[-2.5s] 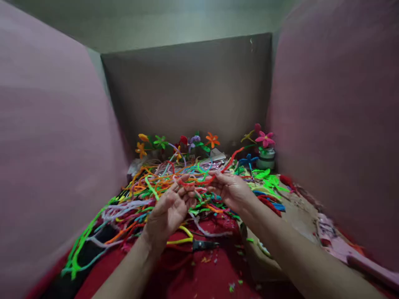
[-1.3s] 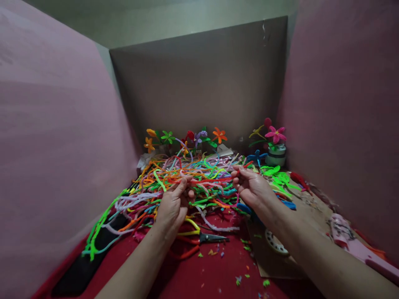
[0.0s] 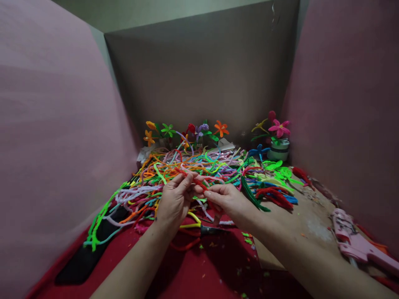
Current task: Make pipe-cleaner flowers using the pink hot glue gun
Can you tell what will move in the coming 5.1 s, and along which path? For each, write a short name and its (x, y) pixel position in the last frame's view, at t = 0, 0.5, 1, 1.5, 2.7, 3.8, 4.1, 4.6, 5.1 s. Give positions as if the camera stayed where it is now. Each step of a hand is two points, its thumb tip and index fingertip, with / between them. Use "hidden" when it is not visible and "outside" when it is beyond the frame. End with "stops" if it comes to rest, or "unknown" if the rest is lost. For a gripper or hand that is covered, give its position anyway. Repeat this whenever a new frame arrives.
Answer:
left hand: (196, 176)/(197, 174) (208, 186)/(208, 186) (202, 180)/(199, 184) (209, 186)/(209, 188) (210, 189)/(209, 195) (209, 188)/(206, 195) (209, 187)/(206, 196) (209, 188)/(204, 202) (209, 185)/(205, 193)
right hand: (203, 193)/(205, 203) (205, 192)/(205, 202) (211, 196)/(204, 199) unknown

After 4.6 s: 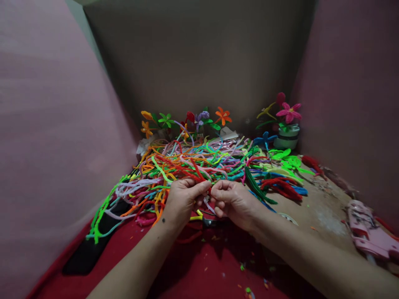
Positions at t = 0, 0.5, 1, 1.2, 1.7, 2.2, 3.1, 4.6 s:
red pipe cleaner: (198, 179) (201, 177) (204, 176) (208, 178) (219, 163) (215, 166) (210, 175) (210, 179)
left hand: (210, 181)/(204, 195) (209, 178)/(205, 186) (208, 177)/(205, 182) (210, 179)/(207, 184) (218, 186)/(216, 190) (213, 179)/(212, 181) (215, 175)/(212, 183) (208, 190)/(214, 194)
right hand: (210, 191)/(217, 193) (208, 196)/(216, 198) (210, 191)/(214, 193) (212, 191)/(213, 193) (221, 170)/(223, 172) (218, 172)/(220, 174) (215, 186)/(213, 188) (215, 194)/(219, 197)

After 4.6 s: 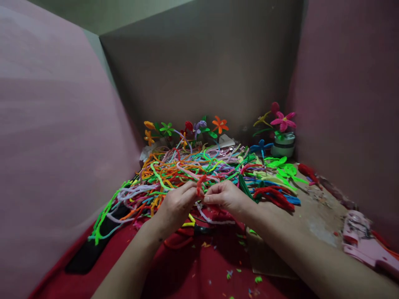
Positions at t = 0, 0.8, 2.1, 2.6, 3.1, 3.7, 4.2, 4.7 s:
red pipe cleaner: (199, 186) (191, 204) (197, 176) (198, 179) (194, 177) (196, 187) (199, 188) (197, 194)
left hand: (197, 197)/(203, 201) (195, 197)/(190, 208) (199, 184)/(198, 190) (195, 191)/(200, 192) (193, 186)/(192, 196) (199, 196)/(192, 205) (196, 198)/(189, 207) (190, 196)/(186, 205)
right hand: (203, 201)/(207, 205) (202, 202)/(201, 212) (203, 188)/(201, 196) (206, 189)/(203, 196) (199, 186)/(200, 193) (201, 190)/(199, 195) (202, 193)/(191, 180) (202, 197)/(199, 203)

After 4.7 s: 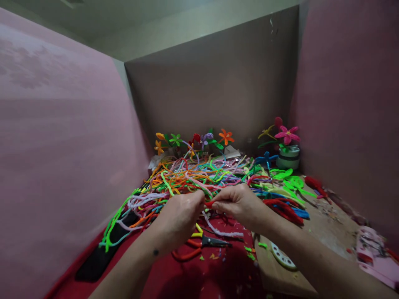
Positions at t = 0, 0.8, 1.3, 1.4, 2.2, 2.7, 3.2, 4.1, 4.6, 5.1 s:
red pipe cleaner: (209, 203) (214, 192) (217, 193) (216, 193) (226, 188) (224, 188) (223, 190) (223, 197) (222, 199) (225, 194)
left hand: (202, 205)/(199, 214) (213, 194)/(212, 202) (217, 187)/(216, 193) (215, 188)/(215, 195) (224, 189)/(222, 198) (226, 195)/(219, 205) (225, 196)/(220, 208) (227, 206)/(220, 212) (224, 204)/(218, 212) (225, 203)/(220, 208)
right hand: (213, 206)/(210, 212) (215, 197)/(215, 206) (214, 199)/(216, 208) (216, 204)/(215, 211) (223, 185)/(223, 185) (222, 186)/(220, 188) (223, 188)/(222, 190) (223, 185)/(225, 195) (219, 189)/(221, 196) (221, 191)/(224, 196)

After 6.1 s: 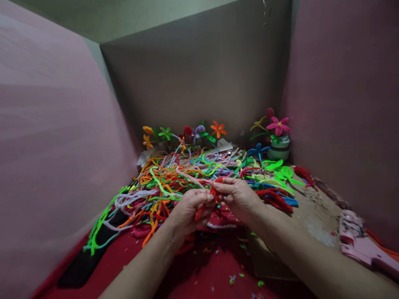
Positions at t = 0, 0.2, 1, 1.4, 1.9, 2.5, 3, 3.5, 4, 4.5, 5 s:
red pipe cleaner: (213, 193) (215, 192) (219, 189) (221, 189) (217, 190) (219, 188) (216, 186) (215, 187) (214, 192) (212, 191) (215, 184)
left hand: (214, 197)/(211, 201) (216, 198)/(212, 201) (216, 198)/(215, 190) (216, 203)/(221, 201) (214, 201)/(215, 195) (214, 200)/(218, 198) (212, 196)/(215, 195) (211, 195)/(211, 193) (209, 204)/(214, 194) (209, 201)/(211, 193) (208, 195)/(211, 194)
right hand: (213, 185)/(215, 187) (214, 184)/(215, 188) (222, 180)/(222, 181) (222, 181)/(223, 182) (216, 183)/(217, 185) (215, 182)/(218, 183) (213, 185)/(216, 187) (213, 196)/(212, 193) (216, 201)/(211, 197) (211, 198)/(209, 197) (215, 188)/(213, 190)

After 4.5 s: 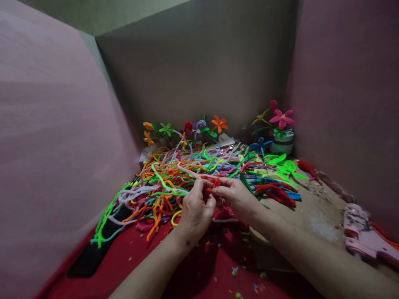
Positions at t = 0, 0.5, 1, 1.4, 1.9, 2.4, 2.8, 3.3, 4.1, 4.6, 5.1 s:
red pipe cleaner: (213, 186) (217, 179) (218, 179) (219, 178) (220, 180) (213, 183) (212, 184) (219, 188) (218, 192) stops
left hand: (211, 196)/(213, 188) (209, 189)/(213, 189) (214, 201)/(219, 195) (216, 201)/(221, 195) (216, 200)/(225, 196) (216, 192)/(211, 194) (221, 195)/(218, 194) (221, 204)/(226, 198) (217, 196)/(223, 199) (215, 191)/(222, 198) (216, 191)/(217, 196)
right hand: (213, 193)/(210, 191) (216, 183)/(214, 185) (215, 186)/(219, 191) (215, 185)/(218, 189) (214, 186)/(218, 188) (213, 189)/(213, 192) (212, 187)/(213, 188) (218, 176)/(220, 184) (215, 180)/(217, 185) stops

